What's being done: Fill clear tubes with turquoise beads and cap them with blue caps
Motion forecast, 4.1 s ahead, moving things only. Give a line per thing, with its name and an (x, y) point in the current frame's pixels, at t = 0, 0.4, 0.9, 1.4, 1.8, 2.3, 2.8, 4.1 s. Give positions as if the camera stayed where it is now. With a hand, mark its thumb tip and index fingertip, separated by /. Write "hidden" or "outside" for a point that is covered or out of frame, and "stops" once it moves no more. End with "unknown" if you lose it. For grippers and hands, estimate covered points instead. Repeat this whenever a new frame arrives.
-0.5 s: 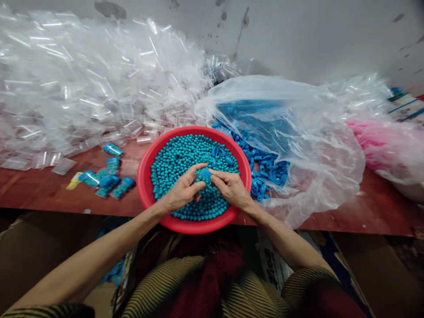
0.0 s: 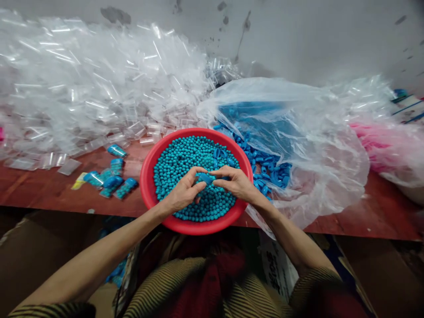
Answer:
clear tube of turquoise beads: (203, 180) (204, 179) (174, 181) (141, 184) (112, 186) stops
blue cap: (207, 178) (207, 175) (178, 176) (146, 177) (118, 178) stops
clear tube of turquoise beads: hidden hidden hidden hidden (208, 159) (208, 167) (202, 170) (198, 177)
left hand: (209, 183)/(209, 175) (210, 184)/(211, 166) (209, 185)/(210, 182) (130, 164)/(127, 152) (208, 163)/(208, 156) (207, 172)/(206, 167) (203, 173)/(201, 171) (206, 177)/(204, 170)
right hand: (212, 182)/(207, 172) (200, 198)/(205, 165) (193, 204)/(198, 170) (222, 155)/(220, 155) (216, 158)/(219, 154) (217, 171)/(217, 167) (217, 169)/(215, 168) (209, 180)/(202, 180)

